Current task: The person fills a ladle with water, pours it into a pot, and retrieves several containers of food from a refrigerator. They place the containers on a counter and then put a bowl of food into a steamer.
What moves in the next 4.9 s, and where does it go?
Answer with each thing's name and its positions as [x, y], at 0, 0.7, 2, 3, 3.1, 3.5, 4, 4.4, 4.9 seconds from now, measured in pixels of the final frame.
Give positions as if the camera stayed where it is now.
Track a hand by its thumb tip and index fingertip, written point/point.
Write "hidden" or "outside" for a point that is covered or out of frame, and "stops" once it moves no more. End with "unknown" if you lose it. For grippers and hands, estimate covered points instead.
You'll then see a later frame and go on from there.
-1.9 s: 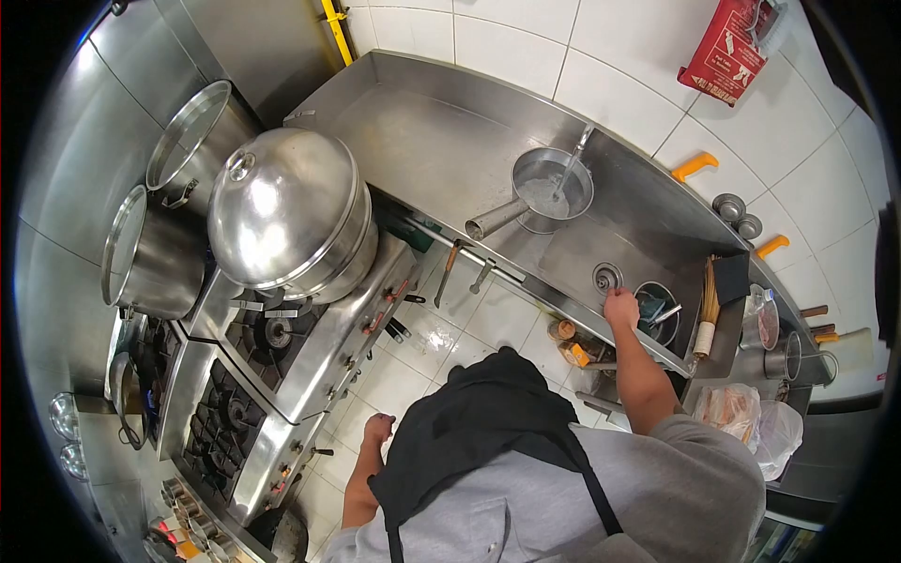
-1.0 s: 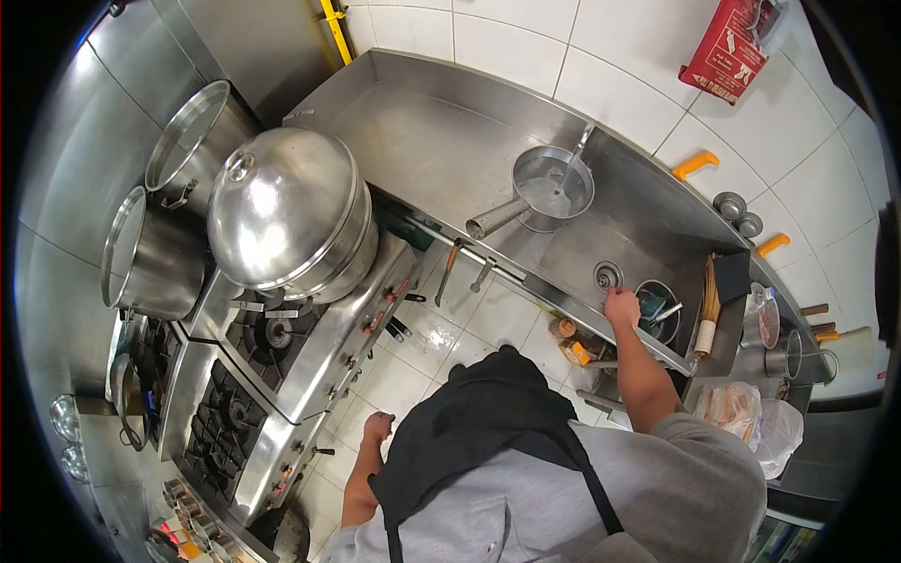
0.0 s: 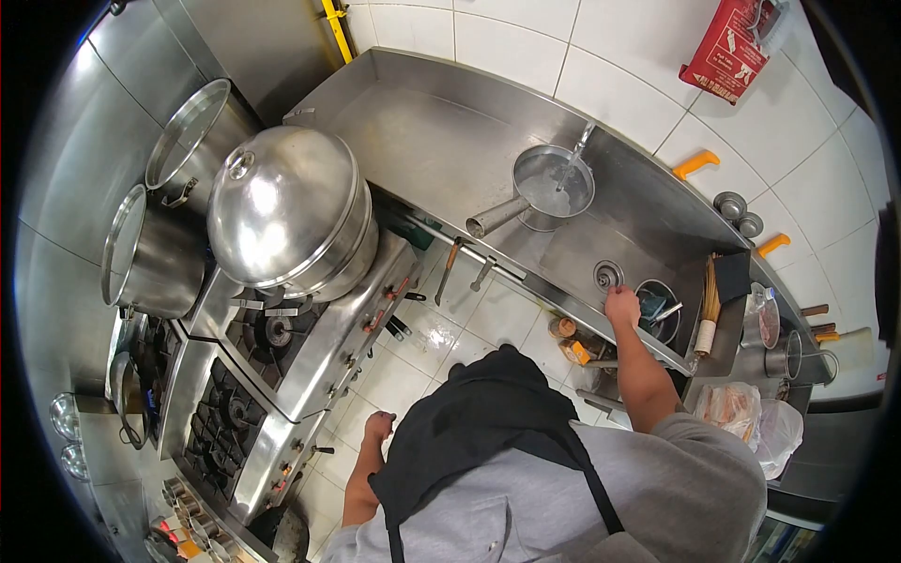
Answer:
steel water ladle: [553, 182] [553, 182] [553, 182] [553, 182] [555, 181] [559, 175] [557, 182] [506, 136] [233, 41]
curved chrome faucet spout: [583, 141] [583, 141] [583, 141] [588, 132] [583, 132] [581, 136] [611, 137] stops
left hand: [395, 416]/[391, 419] [396, 416]/[391, 419] [394, 417]/[392, 417] [518, 227]/[496, 214] [521, 227]/[512, 227] [547, 241]/[543, 233] [559, 255]/[554, 247] [515, 220]/[513, 207] [179, 92]/[205, 97]
right hand: [614, 288]/[617, 294] [613, 288]/[617, 293] [612, 289]/[616, 294] [581, 131]/[608, 114] [579, 132]/[602, 111] [585, 134]/[599, 111] [636, 180]/[631, 180] [620, 197]/[617, 196] [621, 195]/[616, 195]

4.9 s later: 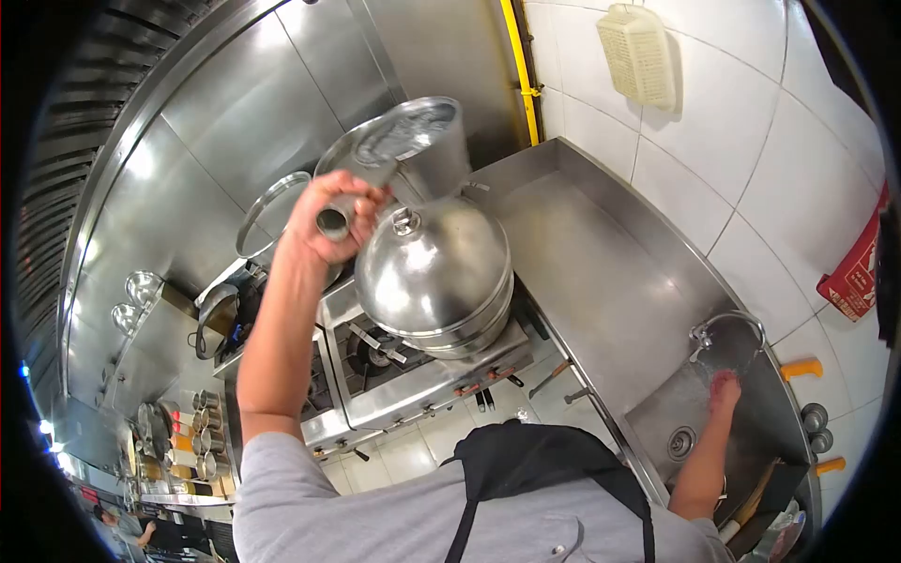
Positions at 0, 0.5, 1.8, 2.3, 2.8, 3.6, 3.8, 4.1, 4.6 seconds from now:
steel water ladle: [420, 145] [323, 139] [303, 125] [307, 131] [241, 168] [216, 174] [254, 167] [433, 88] [523, 118]
left hand: [360, 182]/[384, 191] [311, 129]/[308, 134] [306, 136]/[302, 138] [294, 130]/[294, 135] [251, 176]/[248, 179] [234, 206]/[233, 207] [246, 178]/[247, 178] [372, 126]/[380, 124] [531, 145]/[526, 142]
right hand: [728, 372]/[724, 370] [732, 374]/[731, 371] [733, 376]/[731, 375] [738, 379]/[735, 379] [742, 374]/[737, 374] [745, 369]/[741, 373] [742, 371]/[733, 375] [704, 367]/[703, 369] [723, 326]/[715, 327]

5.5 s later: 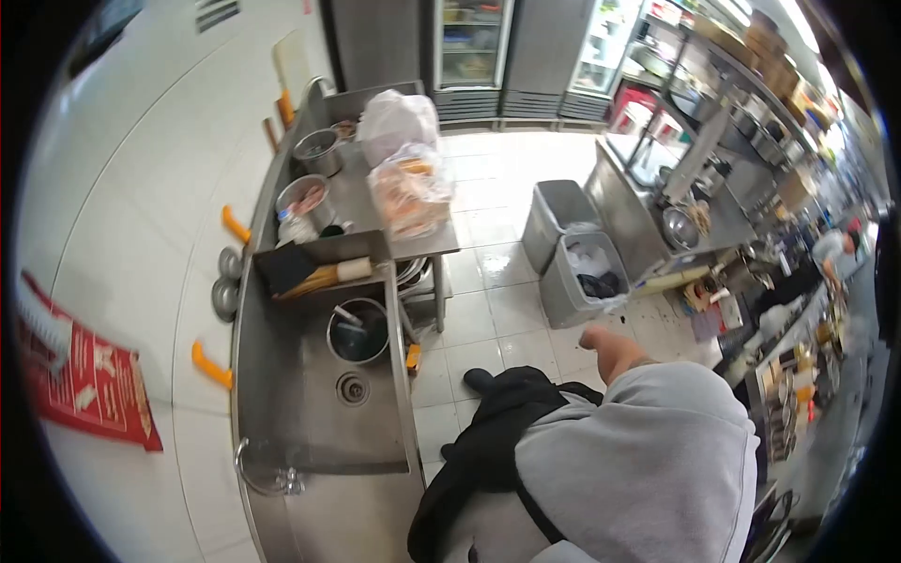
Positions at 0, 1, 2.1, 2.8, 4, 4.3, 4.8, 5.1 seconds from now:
steel refrigerator door: [376, 42] [376, 42] [376, 42] [376, 42] outside outside outside [337, 2]
left hand: outside [460, 171]/[458, 164] [478, 90]/[472, 92] outside outside outside [355, 10]/[355, 9] [340, 15]/[339, 13]
right hand: [580, 343]/[585, 340] [566, 209]/[566, 215] [541, 156]/[547, 161] [512, 118]/[514, 119] outside stops

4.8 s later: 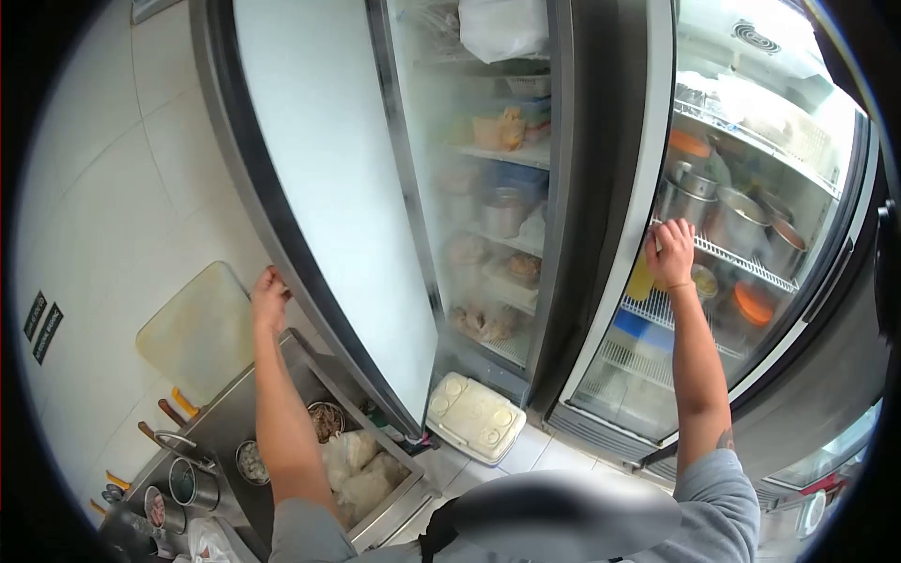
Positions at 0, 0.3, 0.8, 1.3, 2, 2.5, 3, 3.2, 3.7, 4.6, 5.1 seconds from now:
steel refrigerator door: [317, 197] [304, 201] [295, 167] stops
plastic tub of yellow dumplings: [498, 131] [498, 131] [498, 131] [508, 122] [464, 164] [505, 321] [534, 324] [529, 322] [510, 323] [474, 324] [450, 345]
plastic tub of green dumplings: [448, 129] [448, 129] [448, 129] [448, 129] [448, 129] [448, 129] [442, 124] [431, 129] [474, 302] [480, 369] [476, 378]
left hand: [282, 271]/[286, 268] [259, 272]/[262, 263] [341, 312]/[339, 307] [514, 129]/[500, 114] [468, 196]/[461, 188] [459, 164]/[445, 170] [425, 122]/[420, 119] [417, 133]/[410, 125] [448, 297]/[448, 285] [442, 329]/[450, 328] [435, 347]/[449, 341]
right hand: [654, 237]/[657, 234] [653, 243]/[655, 238] [650, 243]/[651, 236] [641, 245]/[644, 239] [536, 243]/[540, 210] [529, 329]/[518, 318] [552, 333]/[544, 318] [548, 329]/[541, 316] [498, 312]/[484, 314] [505, 316]/[495, 314] [461, 326]/[457, 330]

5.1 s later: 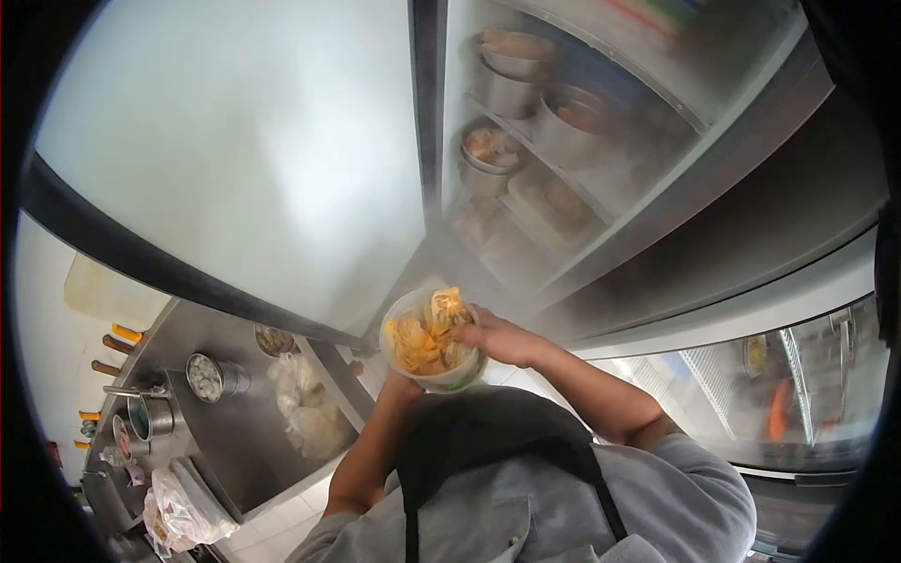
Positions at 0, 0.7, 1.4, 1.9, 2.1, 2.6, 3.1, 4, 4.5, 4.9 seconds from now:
steel refrigerator door: [246, 162] [246, 162] [246, 162] [246, 162] [246, 162] [230, 350] [127, 509] hidden hidden hidden
plastic tub of yellow dumplings: [432, 334] [323, 411] [268, 495] outside outside outside outside hidden hidden hidden
plastic tub of green dumplings: [458, 377] [373, 385] [298, 453] [371, 528] [375, 562] outside outside hidden hidden hidden
steel container of meat: [490, 156] [484, 149] [466, 166] [437, 293] [417, 331] [276, 512] outside [131, 545] [111, 518] hidden
left hand: [411, 330]/[434, 318] [304, 408]/[317, 386] [294, 481]/[296, 459] [362, 556]/[350, 537] outside outside outside unknown
right hand: [455, 332]/[448, 315] [482, 164]/[480, 165] [472, 182]/[465, 180] [453, 299]/[449, 296] [454, 335]/[437, 326] [305, 504]/[288, 484] [211, 553]/[209, 548] [137, 541]/[141, 539] [114, 514]/[117, 512] [106, 505]/[109, 505]

